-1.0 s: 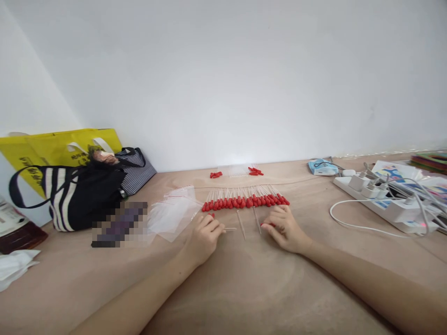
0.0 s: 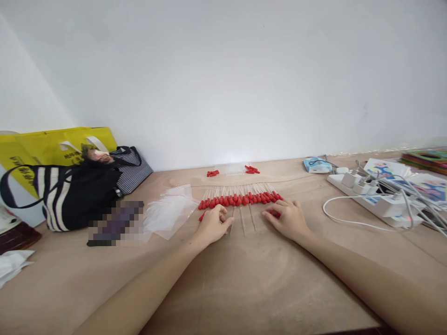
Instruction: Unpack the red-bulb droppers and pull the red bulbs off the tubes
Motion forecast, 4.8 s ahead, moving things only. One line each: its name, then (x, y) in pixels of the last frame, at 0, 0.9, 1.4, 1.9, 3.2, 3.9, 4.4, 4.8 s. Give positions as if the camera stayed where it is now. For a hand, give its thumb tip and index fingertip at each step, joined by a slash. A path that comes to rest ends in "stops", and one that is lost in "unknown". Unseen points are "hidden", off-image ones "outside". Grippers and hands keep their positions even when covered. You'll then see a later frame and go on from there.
clear dropper tube: (252, 218) (239, 220) (242, 223) stops
red dropper bulb: hidden hidden hidden (245, 201) (231, 226) (232, 230) (193, 209) (199, 216)
clear dropper tube: hidden hidden hidden hidden (241, 224) (242, 229) (249, 215) (245, 216)
left hand: (233, 219)/(228, 215) (240, 222)/(235, 212) (235, 219)/(231, 212) (250, 207)/(247, 200) (234, 232)/(237, 223) (232, 231)/(235, 232) (199, 210)/(202, 205) (204, 215)/(201, 214)
right hand: (265, 212)/(266, 214) (244, 214)/(244, 221) (265, 217)/(262, 215) (271, 209)/(272, 210) (241, 226)/(238, 224) (243, 229)/(242, 230) (255, 217)/(248, 217) (247, 217)/(240, 216)

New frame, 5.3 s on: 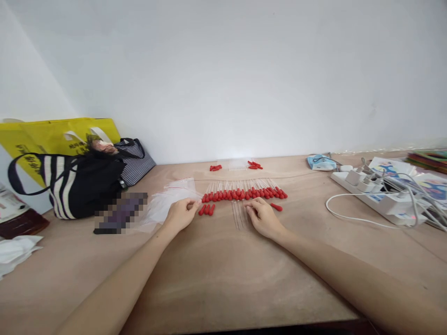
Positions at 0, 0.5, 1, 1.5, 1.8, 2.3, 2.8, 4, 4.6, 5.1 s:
red dropper bulb: hidden (231, 194) (229, 187) (234, 223) (235, 222) (222, 219) (195, 204) (195, 211) stops
clear dropper tube: hidden hidden (245, 182) (246, 222) (245, 223) (250, 218) (245, 205) (246, 213) (244, 212) hidden
left hand: (201, 202)/(199, 207) (243, 200)/(240, 195) (227, 191)/(230, 187) (229, 225)/(234, 221) (237, 226)/(239, 221) (223, 220)/(225, 222) (199, 206)/(197, 204) (236, 228)/(232, 217) (244, 224)/(237, 213) (222, 199)/(221, 194)
right hand: (249, 208)/(244, 210) (255, 208)/(249, 208) (256, 206)/(253, 195) (243, 222)/(239, 219) (242, 222)/(242, 222) (253, 217)/(256, 221) (250, 209)/(243, 208) (251, 207)/(251, 208) (249, 208)/(245, 208) (253, 212)/(249, 211)

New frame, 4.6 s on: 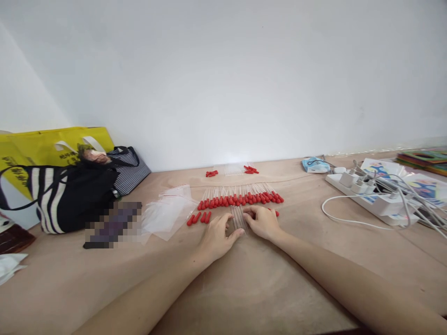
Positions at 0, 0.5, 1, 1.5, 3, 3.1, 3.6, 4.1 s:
red dropper bulb: (201, 205) (203, 200) (205, 196) (228, 229) (186, 211) (188, 213) (190, 217) (191, 221)
clear dropper tube: (205, 194) (212, 192) (218, 191) (240, 226) (251, 209) (249, 212) (245, 220) (245, 222)
left hand: (241, 231)/(234, 220) (219, 207)/(218, 201) (209, 199)/(209, 198) (224, 233)/(226, 232) (193, 209)/(192, 201) (195, 210)/(194, 203) (196, 208)/(194, 208) (198, 204)/(194, 207)
right hand: (246, 214)/(243, 214) (250, 218)/(247, 217) (250, 215)/(248, 214) (240, 229)/(236, 223) (255, 213)/(245, 210) (255, 213)/(245, 211) (249, 217)/(243, 215) (246, 215)/(242, 213)

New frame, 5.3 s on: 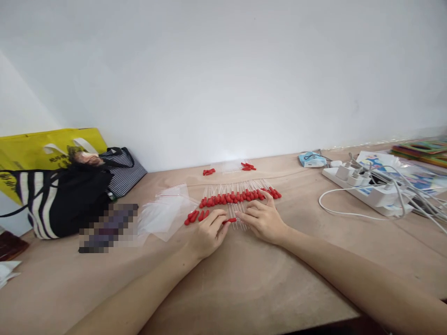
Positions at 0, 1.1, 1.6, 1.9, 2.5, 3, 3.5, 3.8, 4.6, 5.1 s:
red dropper bulb: (231, 221) (231, 228) (193, 205) (194, 213) (191, 218) (191, 218) hidden hidden hidden hidden
clear dropper tube: (242, 220) (241, 226) (251, 203) (249, 206) (246, 217) (246, 218) hidden hidden hidden hidden
red dropper bulb: hidden hidden hidden (203, 202) (205, 202) (205, 202) (211, 202) (230, 222) (230, 227) (185, 200)
clear dropper tube: hidden hidden hidden (206, 191) (206, 192) (206, 192) (222, 195) (241, 218) (241, 226) (254, 204)
left hand: (227, 223)/(229, 222) (229, 228)/(231, 233) (194, 206)/(198, 201) (201, 213)/(199, 209) (208, 199)/(199, 207) (208, 201)/(201, 205) (209, 207)/(207, 210) (226, 225)/(225, 227) (224, 227)/(225, 231) (187, 204)/(189, 197)
right hand: (242, 220)/(236, 217) (246, 224)/(239, 226) (255, 207)/(246, 203) (256, 211)/(248, 212) (250, 209)/(245, 211) (250, 212)/(245, 207) (253, 206)/(251, 195) (244, 222)/(240, 215) (247, 225)/(246, 226) (257, 207)/(250, 206)

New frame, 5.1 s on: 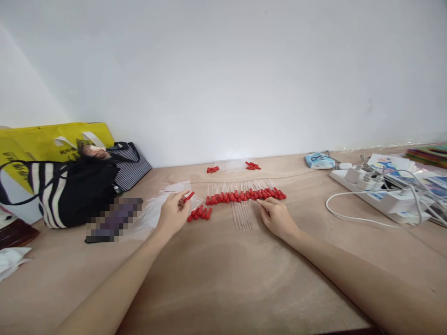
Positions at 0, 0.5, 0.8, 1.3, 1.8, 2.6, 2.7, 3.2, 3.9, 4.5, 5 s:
red dropper bulb: (189, 196) (190, 210) (190, 210) (190, 210) (190, 210) (190, 210) (190, 210) (190, 210) hidden hidden hidden
clear dropper tube: (258, 204) (252, 213) (250, 216) (250, 216) (250, 216) hidden hidden hidden hidden hidden hidden
red dropper bulb: hidden hidden (208, 201) (208, 199) (211, 191) (232, 226) (232, 230) (232, 232) (207, 211) (188, 208) (193, 212)
clear dropper tube: hidden hidden (209, 190) (209, 188) (217, 178) (242, 226) (242, 230) (243, 232) (261, 204) (252, 212) (253, 215)
left hand: (190, 201)/(192, 193) (191, 203)/(190, 206) (185, 202)/(187, 208) (214, 200)/(209, 199) (211, 196)/(210, 199) (232, 227)/(233, 228) (231, 228)/(231, 231) (231, 230)/(230, 236) (207, 212)/(212, 209) (196, 206)/(192, 203) (198, 199)/(196, 202)
right hand: (261, 207)/(253, 205) (258, 212)/(253, 211) (258, 210)/(251, 210) (257, 210)/(251, 212) (255, 207)/(254, 196) (244, 229)/(244, 228) (245, 230)/(245, 230) (246, 232)/(248, 233) (267, 208)/(259, 203) (254, 210)/(249, 208) (257, 206)/(252, 204)

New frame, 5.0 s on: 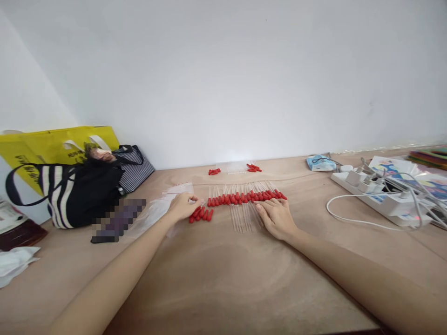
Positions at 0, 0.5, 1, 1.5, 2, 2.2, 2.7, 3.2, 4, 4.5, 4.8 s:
red dropper bulb: (210, 202) (210, 202) (221, 209) (234, 219) (234, 222) (235, 223) (236, 226) (210, 214) (197, 211) hidden hidden
clear dropper tube: (210, 191) (211, 191) (234, 207) (245, 218) (244, 222) (245, 222) (246, 225) (256, 216) stops
left hand: (200, 200)/(198, 203) (211, 199)/(206, 202) (221, 209)/(220, 210) (234, 222)/(232, 221) (236, 224)/(238, 222) (236, 225)/(238, 223) (234, 226)/(234, 229) (213, 214)/(216, 214) (208, 200)/(203, 203) (225, 195)/(217, 199) (223, 193)/(217, 201)
right hand: (258, 208)/(253, 206) (259, 209)/(253, 210) (257, 213)/(254, 194) (246, 223)/(240, 215) (246, 225)/(240, 219) (246, 224)/(242, 222) (250, 224)/(246, 226) (257, 218)/(252, 217) (262, 212)/(257, 209) (262, 210)/(257, 208) (267, 204)/(263, 204)

